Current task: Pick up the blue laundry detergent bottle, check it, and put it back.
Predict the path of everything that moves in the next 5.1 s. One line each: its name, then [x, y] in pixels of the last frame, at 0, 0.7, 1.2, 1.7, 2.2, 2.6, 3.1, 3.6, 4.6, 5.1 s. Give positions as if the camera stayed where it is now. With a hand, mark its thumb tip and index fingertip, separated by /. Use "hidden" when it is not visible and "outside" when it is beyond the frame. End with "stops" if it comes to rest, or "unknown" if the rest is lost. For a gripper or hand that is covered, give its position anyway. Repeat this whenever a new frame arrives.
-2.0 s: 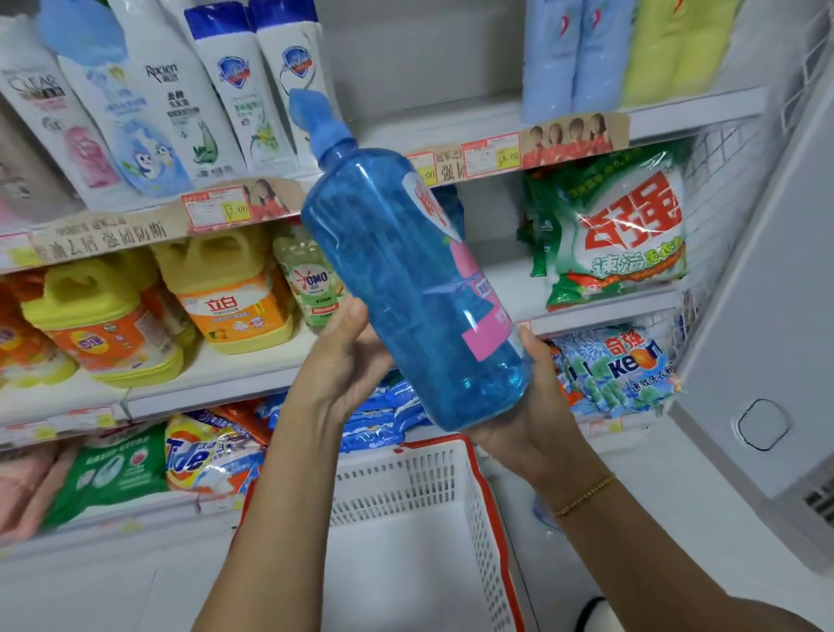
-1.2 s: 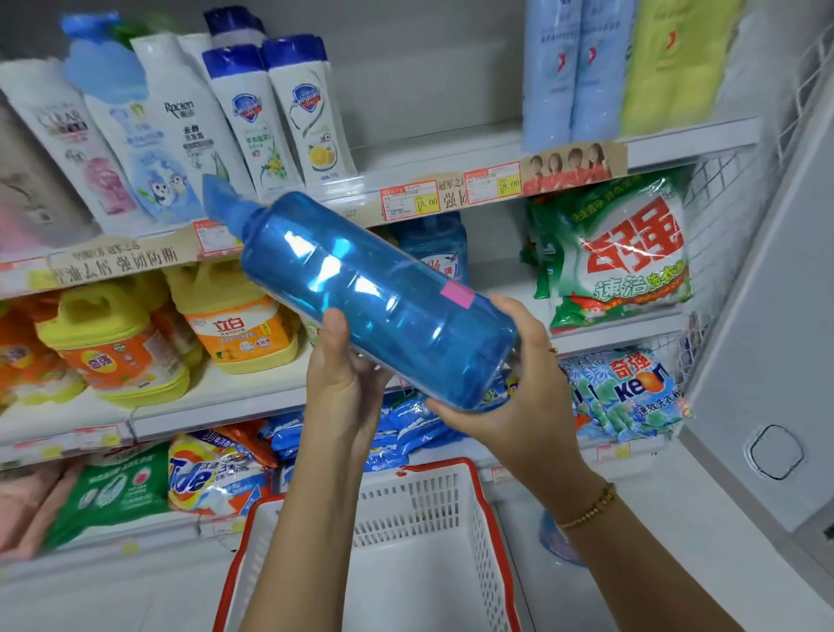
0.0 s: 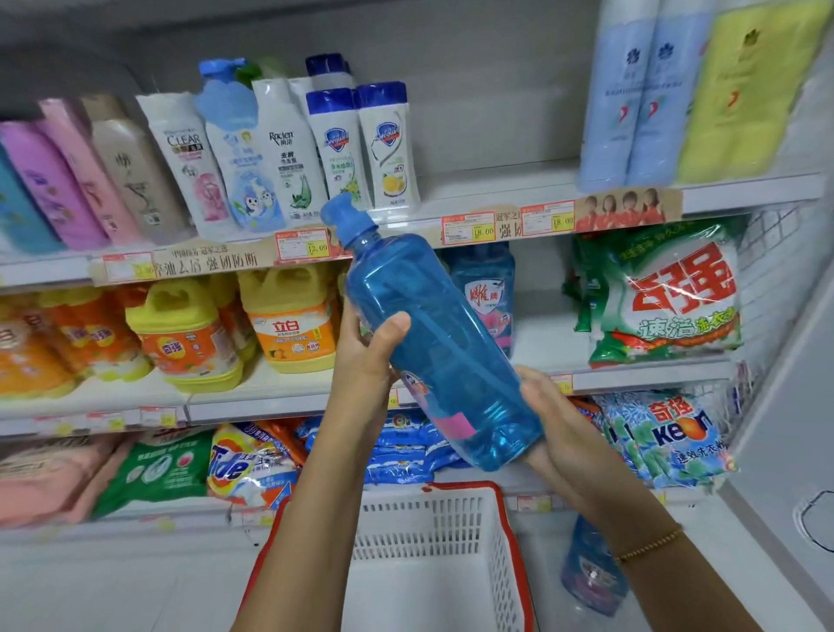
blue pump detergent bottle with pink label: [440, 349] [512, 350] [504, 390] [518, 418] [553, 382] [581, 341] [564, 288] [537, 281] [526, 265] hidden
blue pump detergent bottle with pink label: [485, 295] [485, 295] [485, 295] [485, 295] [485, 295] [485, 295] [485, 295] [485, 295] [492, 292] [546, 287]
left hand: [416, 313]/[385, 281] [497, 357]/[479, 311] [483, 347]/[475, 350] [498, 363]/[511, 394] [533, 359]/[545, 353] [561, 336]/[561, 310] [505, 377]/[508, 361] [485, 355]/[479, 339] [484, 353]/[454, 316] [522, 353]/[523, 327]
right hand: [516, 378]/[494, 366] [553, 428]/[514, 389] [569, 388]/[505, 402] [570, 371]/[515, 412] [553, 393]/[550, 367] [577, 351]/[588, 327] [555, 293]/[585, 270] [533, 298]/[564, 264] [538, 286]/[542, 278] [515, 309]/[581, 288]

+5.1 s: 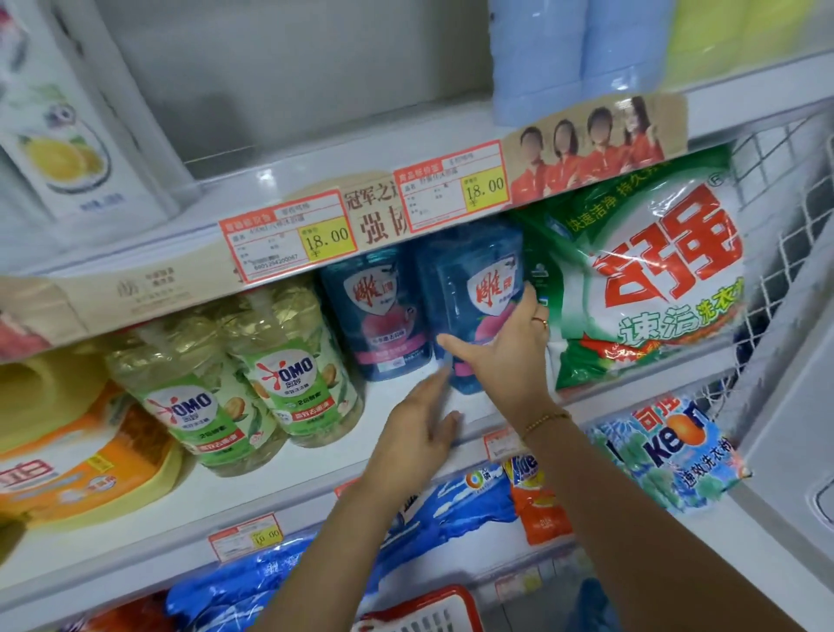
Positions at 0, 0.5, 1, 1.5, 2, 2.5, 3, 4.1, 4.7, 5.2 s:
blue pump detergent bottle with pink label: [477, 300] [465, 278] [438, 269] stops
blue pump detergent bottle with pink label: [594, 609] [594, 609] [594, 609] outside outside [564, 354] [523, 315] [480, 313] [494, 309] [498, 306]
left hand: [461, 407]/[455, 361] [464, 429]/[446, 397] [538, 539]/[535, 517] outside outside/[607, 592] [598, 445]/[527, 333] [521, 358]/[511, 277] [487, 365]/[439, 317] [494, 362]/[446, 317] [311, 408]/[319, 335]
right hand: [437, 339]/[527, 284] [425, 302]/[505, 266] [632, 493]/[664, 513] outside/[614, 592] [663, 626]/[664, 574] [689, 380]/[663, 306] [591, 234]/[598, 205] [513, 344]/[523, 315] [524, 344]/[534, 318] [369, 319]/[390, 257]

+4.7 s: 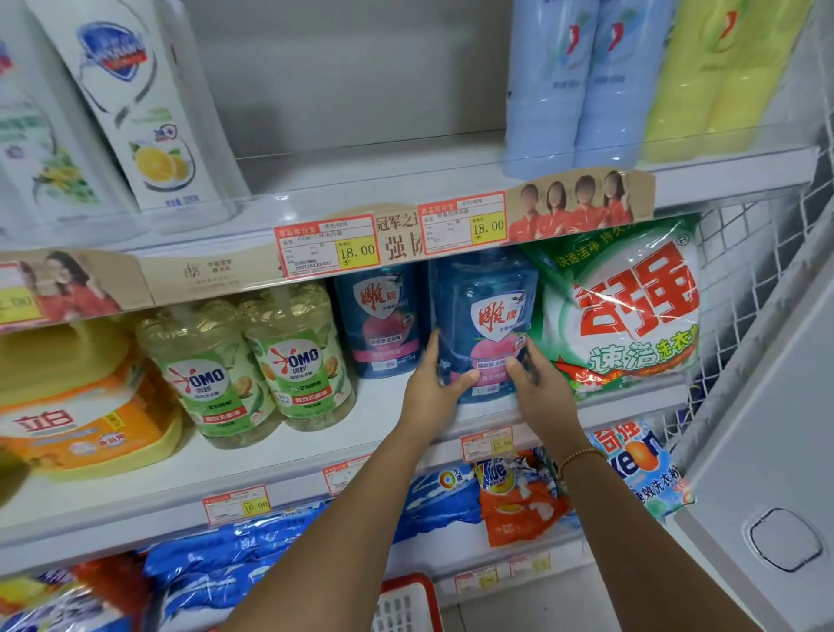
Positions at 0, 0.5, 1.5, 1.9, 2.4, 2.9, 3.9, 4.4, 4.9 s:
blue pump detergent bottle with pink label: [380, 317] [375, 319] [383, 344] [388, 362] [444, 625] [255, 585] [234, 554] [212, 564] outside
left hand: [478, 372]/[441, 327] [313, 394]/[328, 330] [302, 413]/[313, 355] [339, 403]/[320, 375] [426, 621]/[424, 565] outside/[221, 520] outside/[210, 449] unknown
right hand: [507, 360]/[518, 338] [373, 321]/[398, 268] [360, 366]/[416, 329] [375, 349]/[383, 356] outside/[432, 587] outside/[400, 533] [486, 607]/[359, 554] outside/[459, 591] outside

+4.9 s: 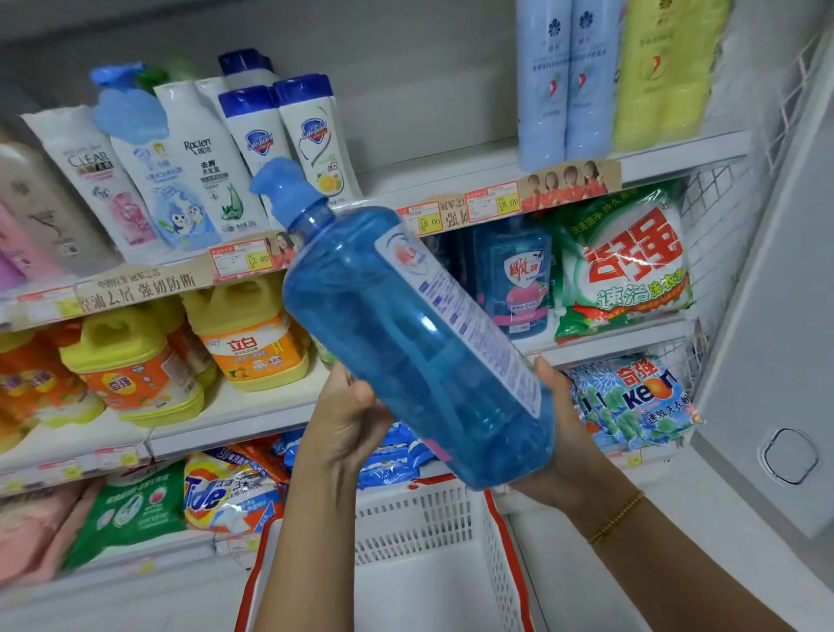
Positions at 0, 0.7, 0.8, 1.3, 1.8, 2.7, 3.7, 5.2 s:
blue pump detergent bottle with pink label: [420, 345] [391, 362] [400, 353] [431, 371] [445, 417] [451, 450] [609, 465] [628, 537]
left hand: [402, 365]/[412, 316] [406, 361]/[354, 322] [419, 359]/[369, 322] [412, 377]/[404, 336] [420, 384]/[431, 396] [459, 468]/[425, 403] [602, 499]/[581, 434] [426, 374]/[407, 350]
right hand: [519, 346]/[461, 360] [399, 455]/[439, 360] [410, 450]/[444, 359] [469, 430]/[452, 397] [487, 389]/[448, 411] [465, 503]/[444, 448] [610, 494]/[624, 429] [448, 313]/[456, 291]

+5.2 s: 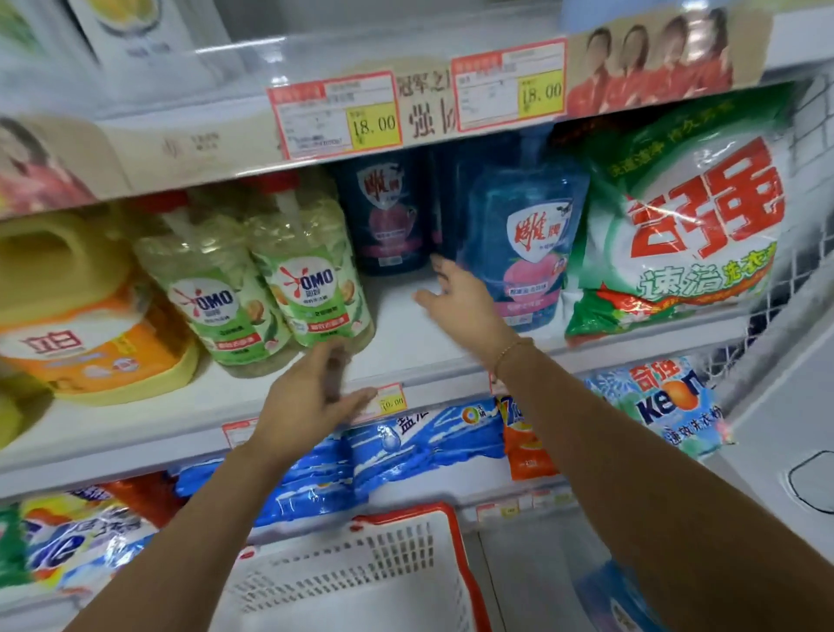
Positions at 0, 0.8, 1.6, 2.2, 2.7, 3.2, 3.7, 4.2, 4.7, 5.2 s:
blue pump detergent bottle with pink label: [387, 211] [377, 218] [396, 262] [393, 290] [467, 549] [444, 570] [150, 461] [180, 581] [166, 441] hidden
left hand: [374, 390]/[347, 349] [378, 385]/[344, 348] [377, 387]/[357, 369] [367, 375]/[388, 342] [444, 615]/[435, 445] outside/[346, 495] unknown
right hand: [412, 294]/[427, 260] [374, 266]/[416, 234] [366, 305]/[433, 274] [365, 314]/[409, 309] outside/[503, 513] outside/[446, 483] outside/[452, 392] [544, 560]/[381, 480] outside/[475, 413] unknown

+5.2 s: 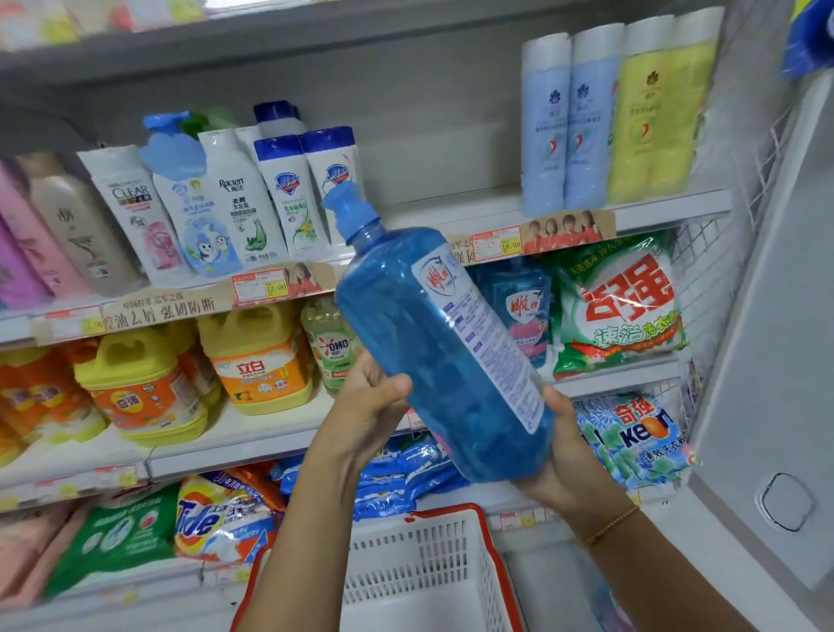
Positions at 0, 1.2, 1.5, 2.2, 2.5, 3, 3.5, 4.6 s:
blue pump detergent bottle with pink label: [446, 352] [435, 416] [447, 418] [511, 445] [560, 488] [575, 505] [562, 405] [457, 321]
left hand: [431, 375]/[429, 331] [417, 407]/[432, 393] [422, 381]/[438, 385] [516, 446]/[503, 419] [545, 518]/[540, 450] [547, 545]/[556, 486] [569, 447]/[543, 376] [458, 315]/[433, 304]
right hand: [535, 388]/[479, 371] [475, 433]/[444, 425] [501, 395]/[456, 406] [531, 392]/[524, 386] [584, 480]/[576, 416] [577, 527]/[581, 453] [562, 439]/[559, 366] [529, 388]/[536, 368]

